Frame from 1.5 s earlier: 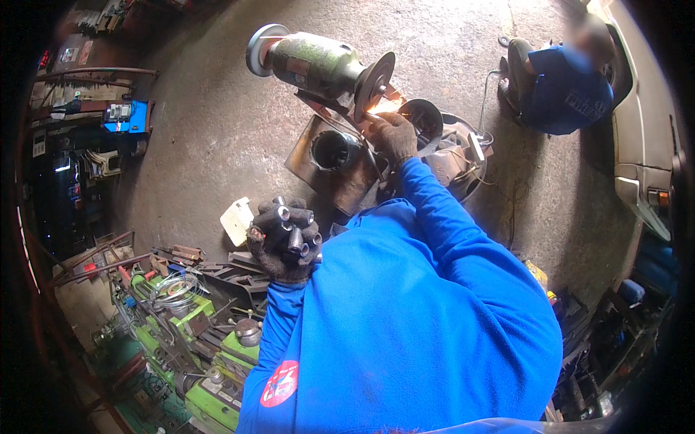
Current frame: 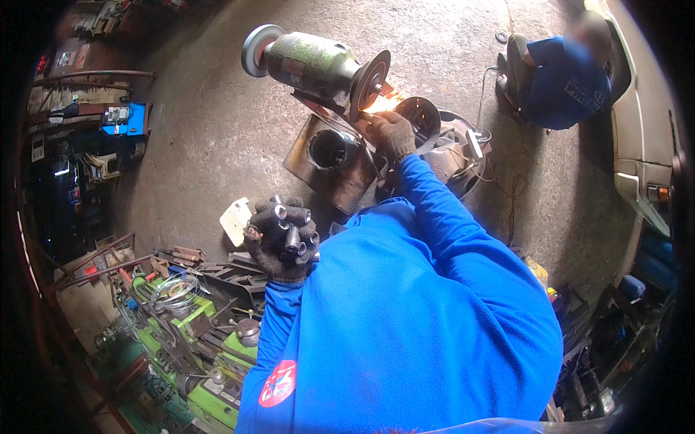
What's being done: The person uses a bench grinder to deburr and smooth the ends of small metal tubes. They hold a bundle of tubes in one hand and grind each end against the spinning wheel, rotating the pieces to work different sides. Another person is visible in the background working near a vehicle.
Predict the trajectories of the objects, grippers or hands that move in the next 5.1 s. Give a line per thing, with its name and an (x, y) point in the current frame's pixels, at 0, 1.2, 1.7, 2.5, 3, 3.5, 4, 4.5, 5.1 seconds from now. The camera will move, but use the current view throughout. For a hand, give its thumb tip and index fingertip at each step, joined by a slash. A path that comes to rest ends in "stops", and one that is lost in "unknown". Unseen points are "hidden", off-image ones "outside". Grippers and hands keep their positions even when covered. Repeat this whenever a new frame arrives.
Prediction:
right hand: (371, 118)/(368, 118) (369, 119)/(368, 117) (368, 122)/(369, 115) (373, 122)/(367, 115) (382, 126)/(374, 114) (384, 129)/(376, 121) (381, 131)/(379, 117) (379, 125)/(378, 116) (380, 124)/(377, 115)

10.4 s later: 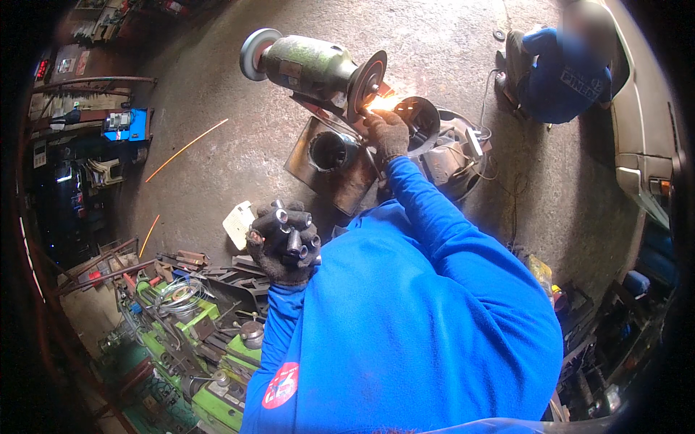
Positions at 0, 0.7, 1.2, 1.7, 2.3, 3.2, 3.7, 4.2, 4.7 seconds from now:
bundle of short metal tubes: (290, 233) (291, 233) (292, 234) (292, 234) (289, 234) (291, 234) (264, 249) (255, 257) (248, 260)
single short metal tube: (367, 113) (365, 118) (366, 120) (380, 120) (388, 132) (375, 129) (372, 121) (370, 119) (370, 113)
left hand: (245, 235)/(275, 212) (243, 236)/(279, 204) (247, 237)/(283, 203) (252, 233)/(276, 215) (245, 236)/(272, 208) (252, 236)/(282, 206) (230, 247)/(251, 218) (219, 260)/(236, 229) (213, 264)/(228, 240)
right hand: (370, 118)/(368, 112) (367, 119)/(366, 117) (371, 121)/(368, 118) (398, 124)/(374, 122) (398, 129)/(377, 142) (380, 137)/(375, 128) (372, 128)/(371, 118) (369, 126)/(366, 116) (371, 122)/(369, 110)

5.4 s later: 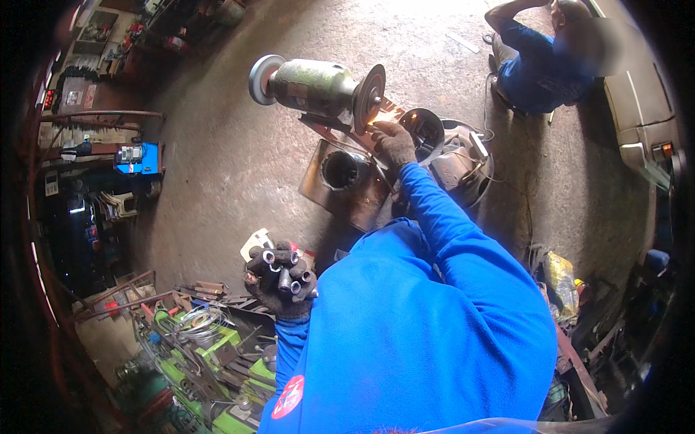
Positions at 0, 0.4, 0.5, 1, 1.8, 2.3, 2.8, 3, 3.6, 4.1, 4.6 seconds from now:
bundle of short metal tubes: (282, 269) (289, 268) (289, 271) (292, 274) (292, 268) (292, 261) (296, 257) (296, 257) (302, 252) (304, 249) (288, 259)
left hand: (246, 274)/(270, 248) (252, 277)/(268, 251) (253, 279)/(267, 254) (256, 280)/(275, 252) (252, 276)/(267, 250) (255, 267)/(270, 239) (256, 264)/(276, 234) (259, 264)/(273, 235) (260, 260)/(277, 228) (266, 256)/(280, 226) (249, 265)/(283, 234)
right hand: (376, 134)/(374, 124) (374, 137)/(371, 125) (374, 137)/(371, 126) (373, 134)/(371, 125) (382, 130)/(375, 128) (382, 136)/(378, 127) (376, 137)/(374, 126) (374, 135)/(373, 128) (378, 141)/(374, 125) (392, 146)/(378, 131) (392, 146)/(380, 132)

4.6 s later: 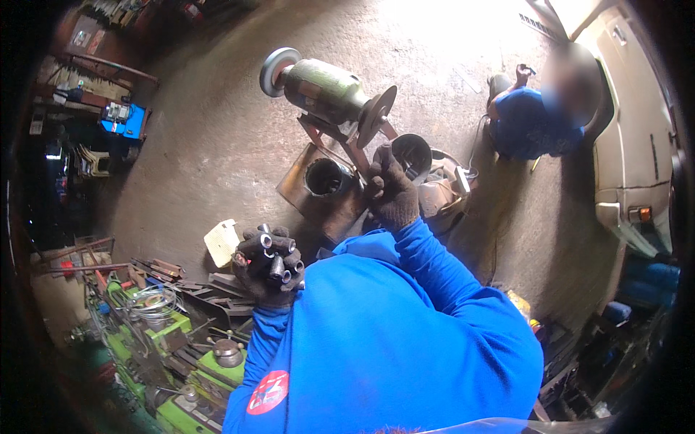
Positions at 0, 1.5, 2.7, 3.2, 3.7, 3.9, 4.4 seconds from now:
single short metal tube: (384, 155) (382, 150) (367, 142) (367, 144) (365, 146) (369, 147) (363, 145)
left hand: (232, 256)/(273, 230) (241, 250)/(270, 223) (245, 251)/(275, 223) (242, 252)/(265, 225) (247, 253)/(275, 225) (245, 252)/(276, 225) (241, 258)/(267, 230)
right hand: (390, 166)/(381, 151) (385, 156)/(380, 153) (365, 147)/(365, 141) (366, 142)/(362, 141) (366, 148)/(362, 145) (365, 150)/(358, 151) (367, 147)/(363, 141)

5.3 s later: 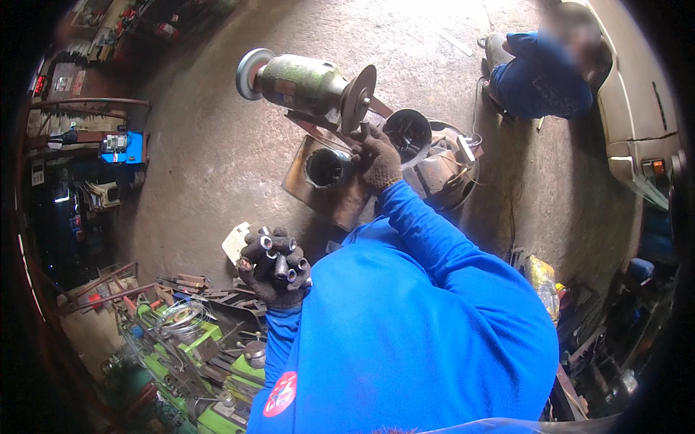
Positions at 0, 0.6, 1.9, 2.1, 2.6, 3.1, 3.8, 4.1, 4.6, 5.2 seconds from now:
single short metal tube: (364, 129) (362, 127) (355, 130) (358, 128) (359, 132) (357, 130) (373, 136) (376, 135) (365, 128) (359, 126)
right hand: (368, 138)/(364, 123) (362, 138)/(357, 129) (358, 129)/(352, 130) (354, 133)/(351, 129) (361, 135)/(360, 126) (353, 137)/(356, 124) (372, 149)/(372, 129) (379, 143)/(375, 125) (362, 140)/(360, 137) (361, 132)/(362, 124)

